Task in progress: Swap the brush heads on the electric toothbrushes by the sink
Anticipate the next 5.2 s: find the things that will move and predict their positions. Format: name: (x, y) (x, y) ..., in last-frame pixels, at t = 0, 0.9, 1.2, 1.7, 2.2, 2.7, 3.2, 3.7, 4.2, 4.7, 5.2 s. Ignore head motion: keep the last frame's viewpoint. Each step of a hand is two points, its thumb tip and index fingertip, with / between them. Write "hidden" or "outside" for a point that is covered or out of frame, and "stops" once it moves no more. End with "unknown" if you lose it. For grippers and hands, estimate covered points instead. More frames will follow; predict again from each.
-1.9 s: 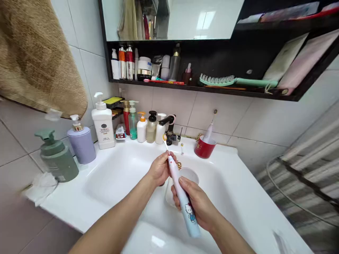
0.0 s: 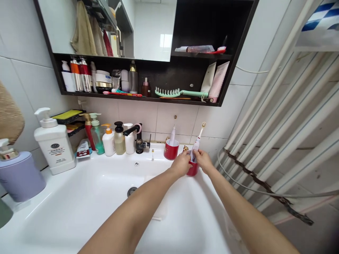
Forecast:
Hello Kitty electric toothbrush handle: (195, 150) (191, 142) stops
plain pink-blue electric toothbrush handle: (173, 136) (174, 138) (169, 156) (164, 170) (163, 179) (166, 192) (167, 196) (172, 204) (154, 182) (155, 181) (164, 193)
red cup with gold ornament: (192, 167) (188, 153) stops
red cup with gold ornament: (171, 150) (174, 151) (170, 172) (160, 195) (152, 186) stops
white brush head with yellow bristles: (202, 130) (195, 125) stops
white brush head with brownish bristles: (175, 121) (177, 122) (174, 135) (174, 143) (174, 139) (177, 151) (178, 152) (190, 153) (158, 152) stops
white brush head with yellow bristles: (153, 154) (153, 154) (153, 154) (153, 154) (153, 154) (153, 154) (153, 154) (153, 154) (153, 154) (165, 153) (184, 153)
left hand: (191, 166)/(193, 163) (172, 151)/(173, 148) (168, 173)/(170, 171) (158, 200)/(161, 197) (155, 178)/(165, 186) (159, 184)/(168, 196) (162, 187)/(169, 202) (165, 192)/(172, 208) (146, 172)/(157, 182) (146, 173)/(158, 182) (158, 183)/(166, 198)
right hand: (193, 150)/(192, 153) (193, 138)/(193, 136) (172, 152)/(173, 150) (163, 163)/(162, 164) (168, 161)/(165, 157) (173, 159)/(170, 160) (175, 159)/(172, 161) (184, 157)/(181, 158) (159, 155)/(159, 158) (150, 155)/(150, 153) (178, 155)/(177, 157)

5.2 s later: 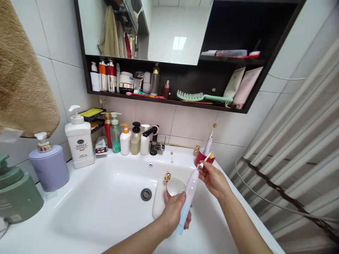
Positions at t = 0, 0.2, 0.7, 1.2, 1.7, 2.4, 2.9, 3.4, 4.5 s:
plain pink-blue electric toothbrush handle: (188, 200) (193, 207) (192, 206) (191, 206) (191, 206) (190, 205) (189, 202) (189, 204) (180, 179)
red cup with gold ornament: (174, 190) (174, 190) (174, 190) (174, 190) (174, 190) (174, 190) (174, 190) (174, 190) (178, 199)
white brush head with yellow bristles: (207, 159) (211, 163) (209, 161) (208, 161) (207, 161) (203, 160) (204, 160) (203, 158) (182, 154)
left hand: (184, 189)/(190, 205) (190, 195)/(195, 212) (189, 194)/(193, 211) (187, 194)/(193, 211) (186, 193)/(194, 211) (185, 191)/(193, 209) (188, 194)/(189, 208) (185, 191)/(193, 210) (178, 204)/(181, 198)
right hand: (203, 162)/(201, 163) (209, 165)/(208, 166) (207, 165)/(205, 169) (205, 166)/(204, 170) (205, 166)/(202, 172) (201, 166)/(199, 173) (200, 166)/(197, 173) (201, 166)/(198, 173) (180, 183)/(179, 173)

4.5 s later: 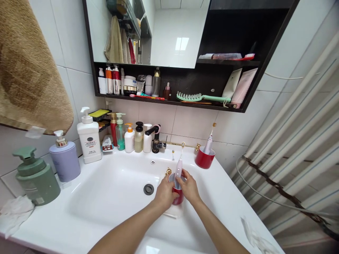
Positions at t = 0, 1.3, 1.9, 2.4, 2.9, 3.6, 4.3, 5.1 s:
Hello Kitty electric toothbrush handle: (208, 146) (208, 146) (208, 146) (208, 146) (213, 156) (171, 176) (178, 202) (174, 200)
plain pink-blue electric toothbrush handle: (179, 174) (190, 140) stops
red cup with gold ornament: (204, 158) (204, 158) (204, 159) (203, 159) (209, 171) (174, 191) (173, 186) (171, 178)
red cup with gold ornament: (176, 192) (188, 153) stops
white brush head with yellow bristles: (213, 129) (213, 129) (213, 129) (213, 129) (217, 135) (204, 143) (186, 155) (190, 159)
white brush head with yellow bristles: (182, 151) (193, 125) stops
left hand: (177, 196)/(179, 191) (189, 149)/(186, 138) (174, 132)/(190, 153) (173, 170)/(177, 188) (175, 187)/(175, 198) (172, 168)/(172, 164) (182, 175)/(185, 184) (176, 178)/(183, 194)

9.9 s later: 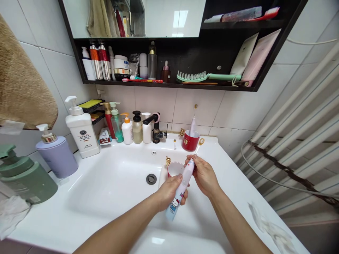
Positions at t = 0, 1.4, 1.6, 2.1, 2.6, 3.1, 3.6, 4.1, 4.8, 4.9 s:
left hand: (180, 171)/(188, 186) (181, 173)/(188, 188) (180, 171)/(188, 187) (181, 172)/(186, 186) (181, 173)/(186, 184) (184, 183)/(186, 184) (188, 183)/(188, 185) stops

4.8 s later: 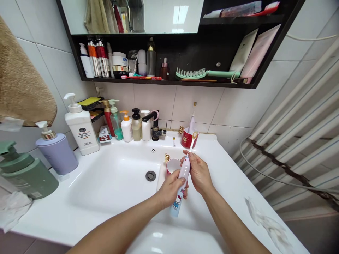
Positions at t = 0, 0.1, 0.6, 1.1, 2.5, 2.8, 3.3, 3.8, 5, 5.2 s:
Hello Kitty electric toothbrush handle: (181, 186) (181, 186) (182, 187) (182, 187) (181, 185) (184, 185) (186, 162) (179, 161) (214, 129) (212, 129)
red cup with gold ornament: (173, 168) (173, 168) (173, 168) (173, 168) (173, 168) (173, 168) (173, 168) (176, 177) (213, 145) (209, 144)
white brush head with yellow bristles: (193, 140) (193, 140) (192, 140) (193, 140) (193, 140) (195, 138) (204, 126) (187, 136) (221, 111) (219, 111)
left hand: (186, 179)/(186, 180) (186, 179)/(186, 180) (186, 179)/(186, 180) (186, 178)/(187, 180) (186, 179)/(187, 181) (184, 174)/(188, 181) (178, 168)/(180, 166) (174, 181)/(179, 178) (210, 142)/(214, 142) (200, 139)/(202, 134)
right hand: (191, 153)/(184, 152) (191, 153)/(184, 151) (190, 153)/(184, 151) (191, 153)/(186, 152) (191, 153)/(186, 151) (194, 152)/(188, 151) (193, 152)/(189, 147) (181, 156)/(178, 151) (215, 127)/(211, 126) (215, 127)/(211, 126)

